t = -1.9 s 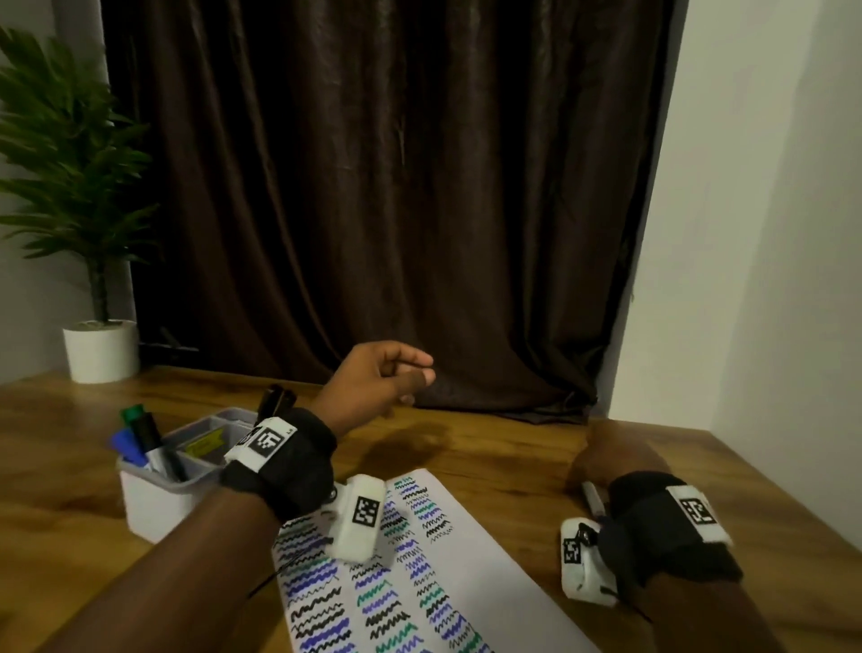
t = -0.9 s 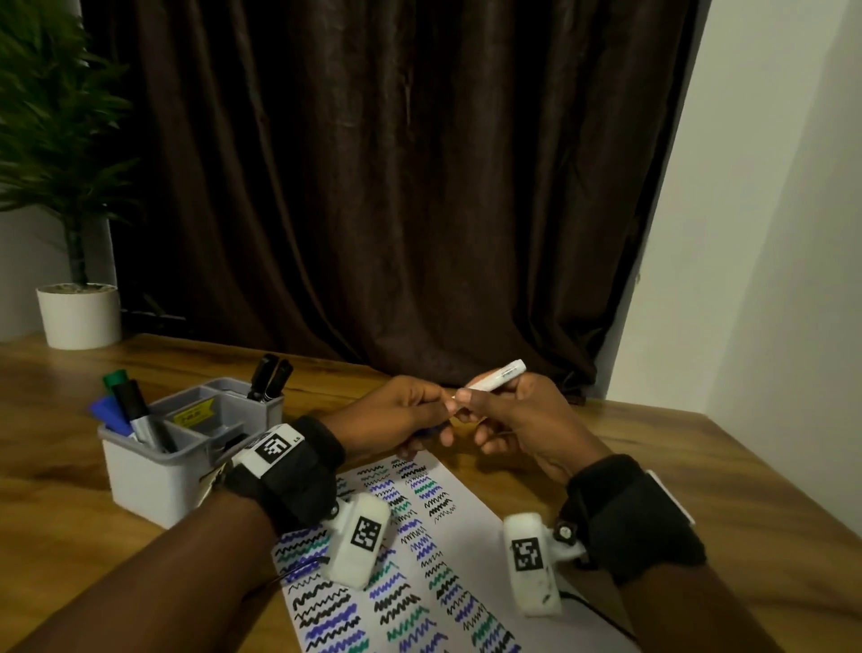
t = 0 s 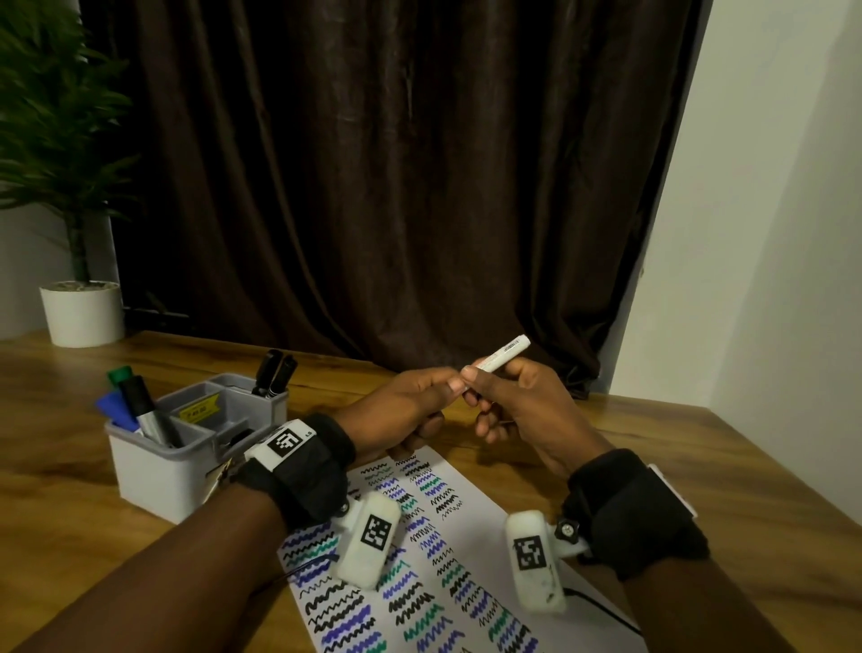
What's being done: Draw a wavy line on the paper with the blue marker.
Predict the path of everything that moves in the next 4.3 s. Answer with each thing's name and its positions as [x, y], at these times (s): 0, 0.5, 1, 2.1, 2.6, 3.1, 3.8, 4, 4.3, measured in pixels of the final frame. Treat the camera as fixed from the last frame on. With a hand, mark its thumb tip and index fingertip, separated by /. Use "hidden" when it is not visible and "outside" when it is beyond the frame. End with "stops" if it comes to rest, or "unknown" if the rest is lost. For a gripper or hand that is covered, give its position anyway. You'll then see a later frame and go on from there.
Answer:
blue marker with white barrel: [485, 366] [513, 379] [486, 450] [485, 462] [487, 461] [495, 456] [507, 411] [518, 381] [513, 361]
blue marker cap: hidden [424, 420] [430, 435] [430, 438] [431, 438] [430, 438] [434, 419] [439, 391] [434, 374]
left hand: [462, 378]/[473, 401] [448, 444]/[459, 419] [438, 450]/[444, 439] [437, 452]/[444, 443] [436, 452]/[442, 442] [436, 452]/[443, 443] [444, 436]/[439, 418] [443, 398]/[451, 387] [440, 377]/[452, 365]
right hand: [468, 369]/[465, 376] [497, 374]/[491, 388] [469, 465]/[464, 465] [471, 480]/[470, 479] [475, 474]/[473, 474] [482, 471]/[479, 474] [486, 415]/[486, 420] [500, 375]/[496, 380] [511, 355]/[494, 351]

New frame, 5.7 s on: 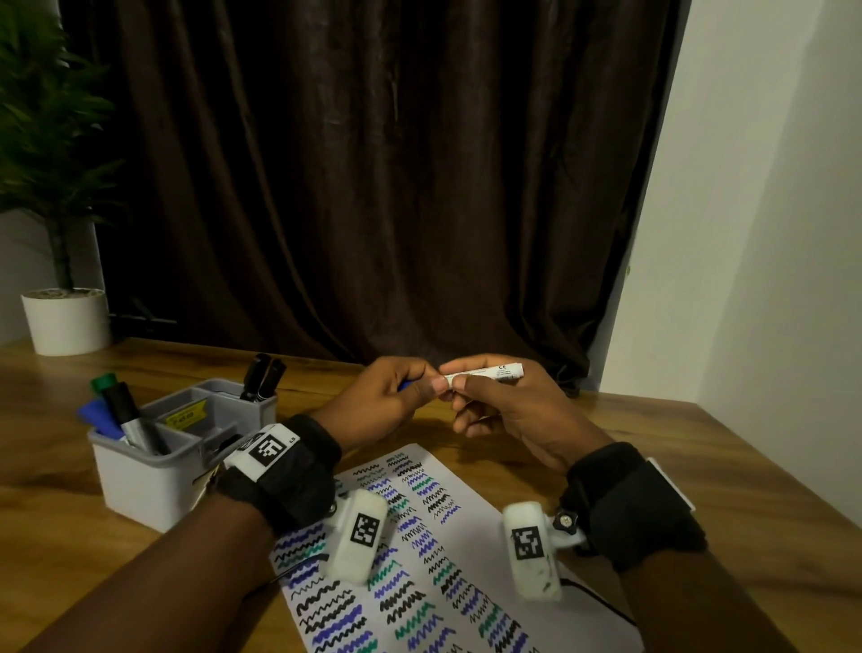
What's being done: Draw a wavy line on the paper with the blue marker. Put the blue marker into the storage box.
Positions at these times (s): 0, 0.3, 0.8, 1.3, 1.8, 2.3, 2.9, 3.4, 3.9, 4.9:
blue marker with white barrel: [466, 377] [459, 373] [456, 379] [453, 375] [446, 380] [443, 391] [454, 393] [443, 349] [254, 292] [244, 366]
blue marker cap: [407, 385] [400, 377] [402, 380] [395, 377] [401, 385] [400, 385] [400, 385] [386, 336] [185, 240] [247, 346]
left hand: [439, 377]/[445, 395] [441, 374]/[446, 377] [448, 375]/[454, 380] [441, 370]/[443, 387] [416, 336]/[435, 357] [439, 356]/[440, 387] [446, 384]/[437, 395] [402, 337]/[404, 339] [236, 265]/[224, 273] [245, 367]/[254, 350]
right hand: [454, 377]/[442, 369] [460, 379]/[461, 369] [451, 385]/[454, 377] [452, 383]/[452, 372] [450, 377]/[448, 387] [448, 376]/[450, 412] [455, 369]/[451, 412] [490, 335]/[469, 364] [429, 455]/[433, 474] [432, 461]/[434, 477]

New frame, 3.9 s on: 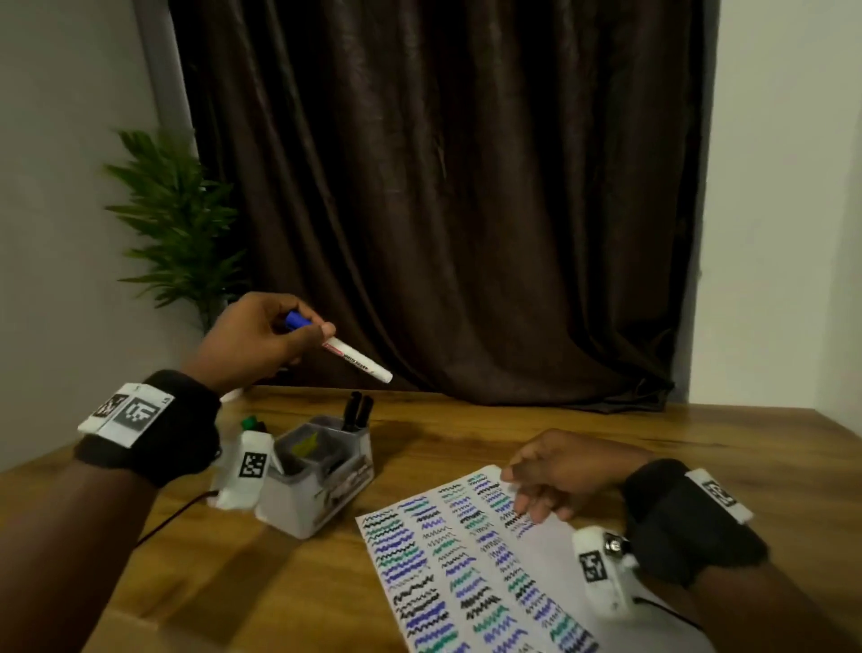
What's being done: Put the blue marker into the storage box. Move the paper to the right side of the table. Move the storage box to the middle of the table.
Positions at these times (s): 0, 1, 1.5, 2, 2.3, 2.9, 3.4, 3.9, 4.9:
blue marker with white barrel: [343, 350] [341, 403] [323, 421] stops
blue marker cap: [298, 322] [342, 388] [325, 408] stops
white paper with wavy lines: [498, 572] [498, 572] [498, 572] [498, 572] [498, 572] [642, 591] outside outside outside
grey storage box: [314, 477] [314, 477] [314, 477] [314, 477] [314, 477] [314, 477] [314, 477] [314, 477] [343, 452]
left hand: [329, 327]/[321, 334] [342, 404]/[347, 389] [344, 379]/[340, 357] [301, 461]/[283, 384] [354, 499]/[345, 432] [539, 643]/[529, 561] outside/[731, 627] [513, 526]/[508, 465] [317, 456]/[323, 444]
right hand: [499, 472]/[505, 489] [501, 477]/[507, 492] [502, 478]/[506, 492] [495, 478]/[500, 489] [490, 448]/[485, 452] outside/[709, 632] outside [724, 564]/[688, 528] [370, 418]/[380, 417]

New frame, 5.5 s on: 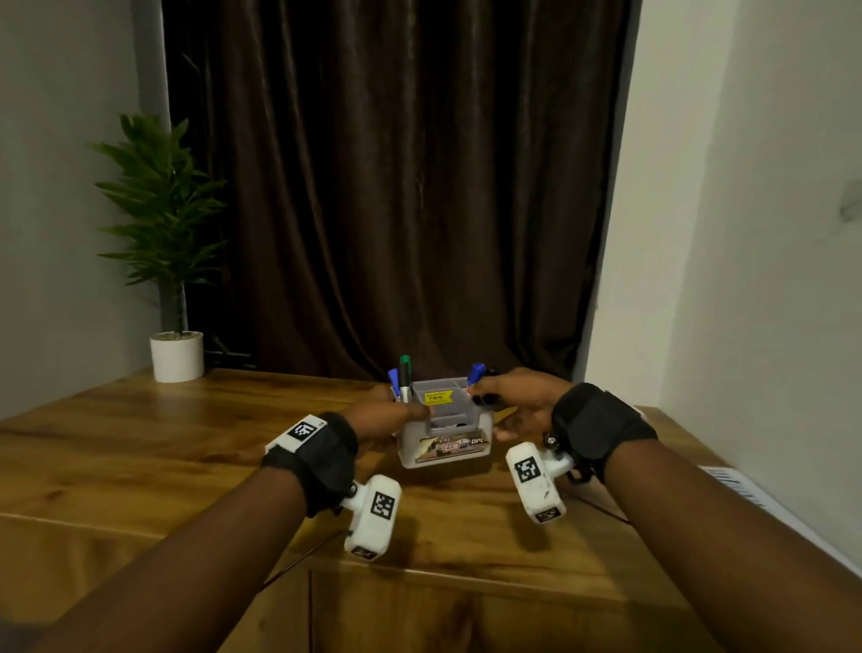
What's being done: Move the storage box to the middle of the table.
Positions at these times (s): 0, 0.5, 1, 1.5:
grey storage box: [443, 424] [434, 390] [413, 366] [403, 366]
left hand: [428, 412]/[431, 404] [424, 378]/[425, 376] [406, 365]/[405, 361] [392, 366]/[381, 378]
right hand: [474, 397]/[477, 396] [457, 376]/[456, 377] [440, 368]/[432, 361] [434, 372]/[424, 358]

